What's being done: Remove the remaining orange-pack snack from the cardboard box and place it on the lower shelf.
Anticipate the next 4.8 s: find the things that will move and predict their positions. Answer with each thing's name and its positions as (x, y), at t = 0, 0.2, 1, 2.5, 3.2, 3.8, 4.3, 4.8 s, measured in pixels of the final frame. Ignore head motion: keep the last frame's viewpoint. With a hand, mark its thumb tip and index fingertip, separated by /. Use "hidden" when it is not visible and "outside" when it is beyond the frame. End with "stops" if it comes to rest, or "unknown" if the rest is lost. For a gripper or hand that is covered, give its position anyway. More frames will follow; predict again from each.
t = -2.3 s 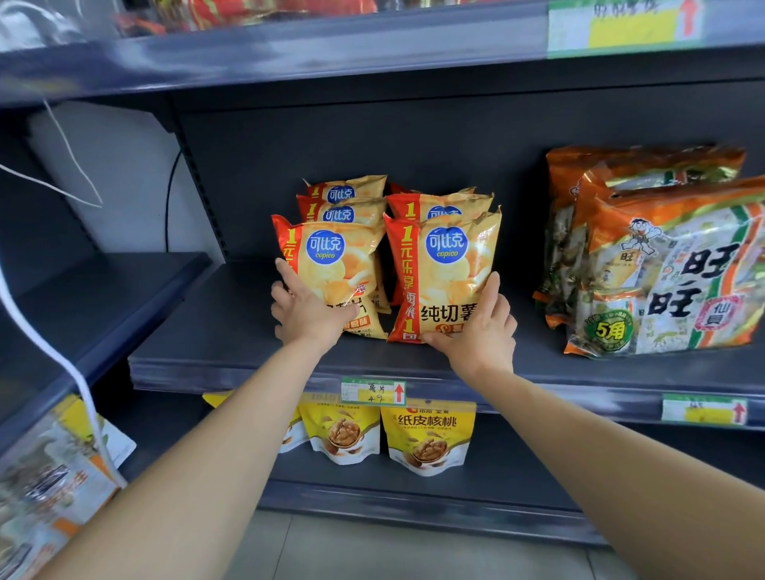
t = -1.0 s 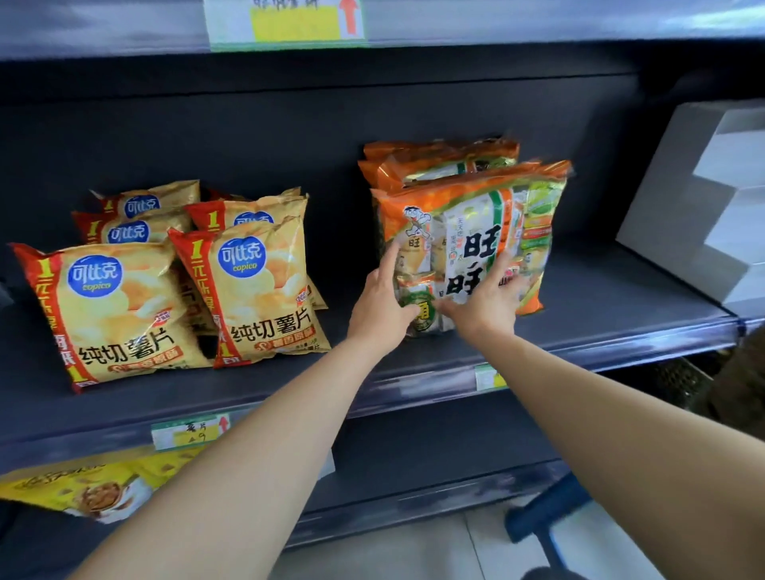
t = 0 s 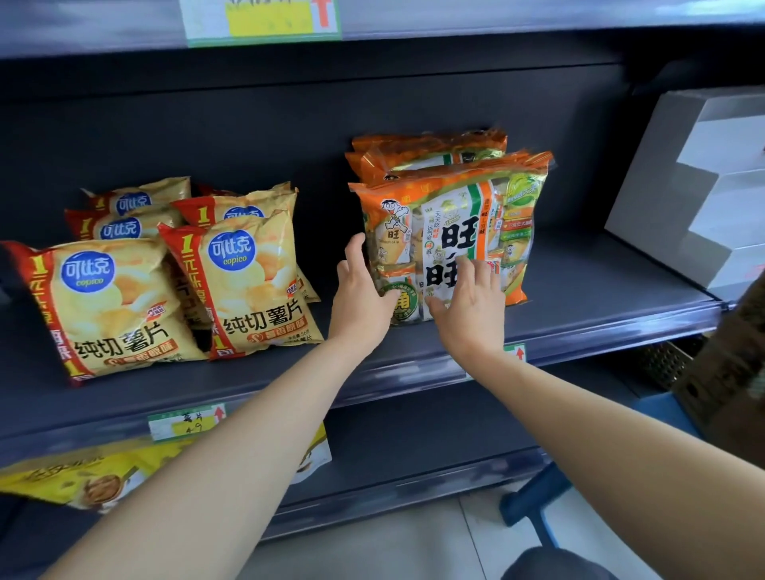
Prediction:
orange rice cracker pack: (452, 239) (453, 235) (479, 267) stops
left hand: (395, 286)/(362, 231) (389, 286)/(366, 235) (433, 104)/(476, 19) outside outside outside outside outside
right hand: (431, 291)/(458, 254) (423, 285)/(442, 248) (597, 74)/(606, 2) outside outside outside outside outside

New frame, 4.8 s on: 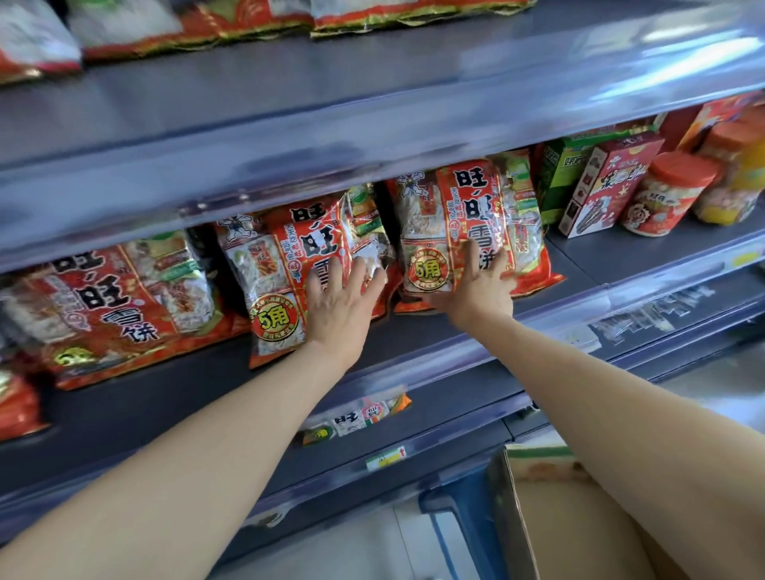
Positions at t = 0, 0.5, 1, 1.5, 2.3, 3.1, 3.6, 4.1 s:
red snow cracker pack: (471, 230) (466, 211) (466, 211) (467, 211) (471, 205) (474, 212) (475, 214) (474, 204)
red snow cracker pack: (305, 269) (312, 249) stops
left hand: (347, 304)/(379, 256) (331, 293)/(367, 246) (332, 300)/(373, 249) (350, 306)/(379, 267) (372, 307)/(412, 262) (376, 317)/(414, 268) (370, 288)/(393, 264) (366, 297)/(396, 274)
right hand: (426, 292)/(474, 236) (403, 264)/(467, 217) (436, 263)/(502, 233) (452, 270)/(509, 232) (463, 253)/(523, 216) (470, 276)/(508, 233) (434, 275)/(502, 239) (423, 252)/(501, 220)

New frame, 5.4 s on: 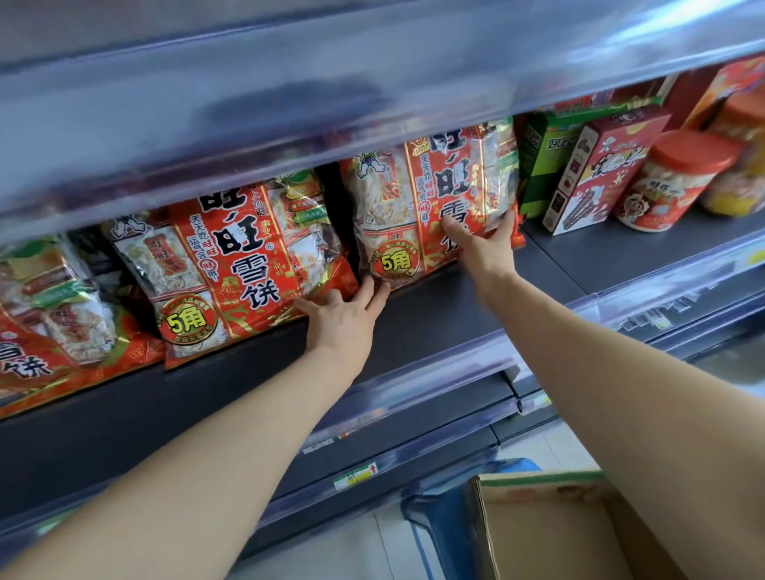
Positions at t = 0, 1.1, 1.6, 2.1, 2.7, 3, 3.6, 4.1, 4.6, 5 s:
red snow cracker pack: (435, 201) (440, 209) (451, 215) (454, 224) stops
left hand: (348, 326)/(382, 276) (352, 345)/(392, 279) (277, 351)/(315, 274) outside outside outside outside outside outside outside
right hand: (438, 212)/(501, 209) (449, 274)/(487, 237) (365, 291)/(378, 251) outside/(53, 354) outside/(35, 369) outside/(10, 344) outside outside outside outside

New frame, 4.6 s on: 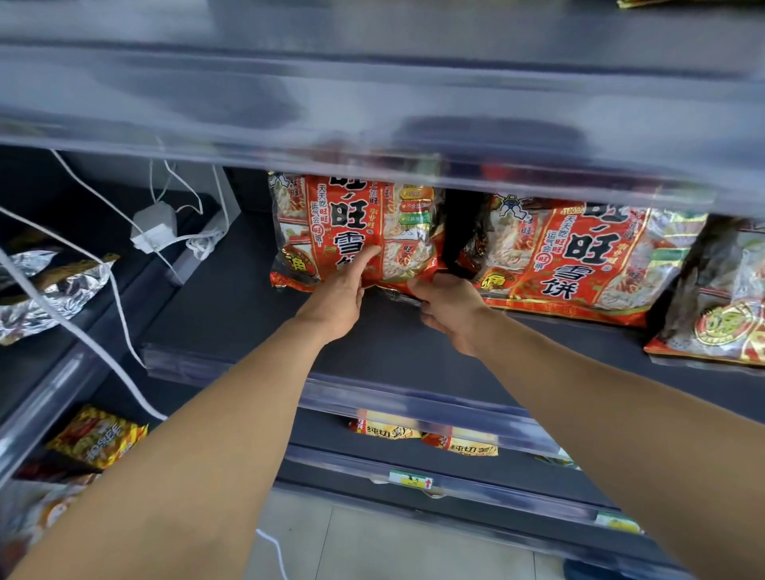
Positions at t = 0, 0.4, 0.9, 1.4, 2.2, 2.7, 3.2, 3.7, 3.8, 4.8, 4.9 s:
left hand: (360, 289)/(377, 243) (353, 293)/(365, 244) (369, 311)/(383, 269) (448, 330)/(461, 290) outside outside outside outside outside outside outside
right hand: (407, 281)/(409, 285) (383, 288)/(397, 281) (391, 310)/(408, 288) (538, 340)/(551, 319) outside outside outside outside outside outside outside

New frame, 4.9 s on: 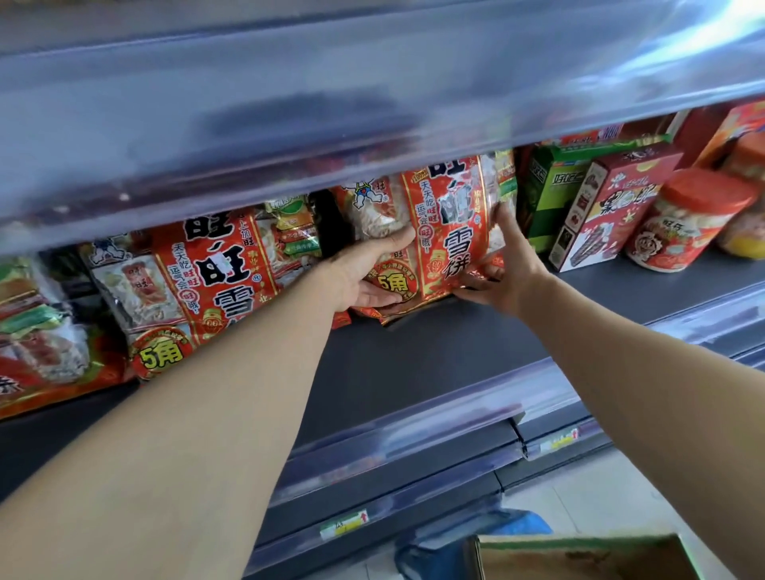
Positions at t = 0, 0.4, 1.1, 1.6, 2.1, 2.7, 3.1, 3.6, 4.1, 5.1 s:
red snow cracker pack: (430, 230) (429, 223) (433, 219) (434, 225) (419, 222) (422, 224) (421, 226) (418, 232) (411, 272) (411, 272)
left hand: (419, 232)/(399, 250) (418, 233)/(401, 250) (420, 233)/(402, 249) (417, 245)/(392, 236) (410, 231)/(335, 237) (390, 258)/(346, 251) (390, 272)/(350, 262) (382, 297)/(351, 274) (374, 334)/(368, 316) unknown
right hand: (490, 199)/(492, 241) (505, 199)/(475, 247) (509, 202)/(474, 247) (511, 209)/(471, 238) (497, 207)/(471, 243) (480, 244)/(471, 258) (465, 262)/(456, 275) (449, 283)/(444, 293) (428, 308)/(421, 323) unknown

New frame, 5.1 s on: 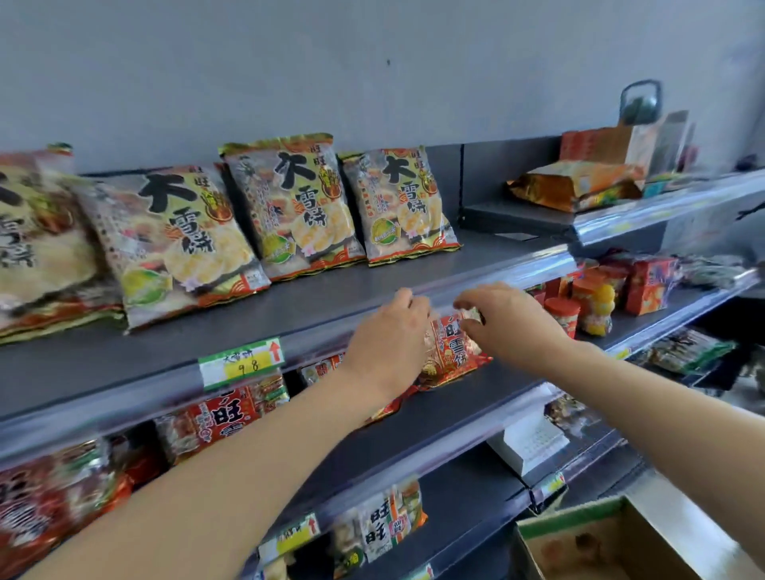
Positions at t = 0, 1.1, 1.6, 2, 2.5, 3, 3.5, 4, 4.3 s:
large white snow cracker bag: (173, 243) (173, 243) (173, 243) (173, 243) (173, 243) (176, 235) (176, 223) stops
left hand: (416, 324)/(424, 312) (376, 242)/(371, 215) (347, 243)/(356, 213) (315, 245)/(331, 201) (310, 243)/(320, 198) (169, 294)/(170, 234) (155, 283)/(171, 231) (104, 302)/(107, 252) (91, 307)/(105, 271)
right hand: (464, 314)/(454, 300) (425, 253)/(419, 224) (419, 226)/(407, 205) (403, 233)/(399, 211) (368, 233)/(361, 216) (234, 286)/(222, 265) (235, 288)/(228, 269) (202, 279)/(204, 266) (192, 286)/(188, 277)

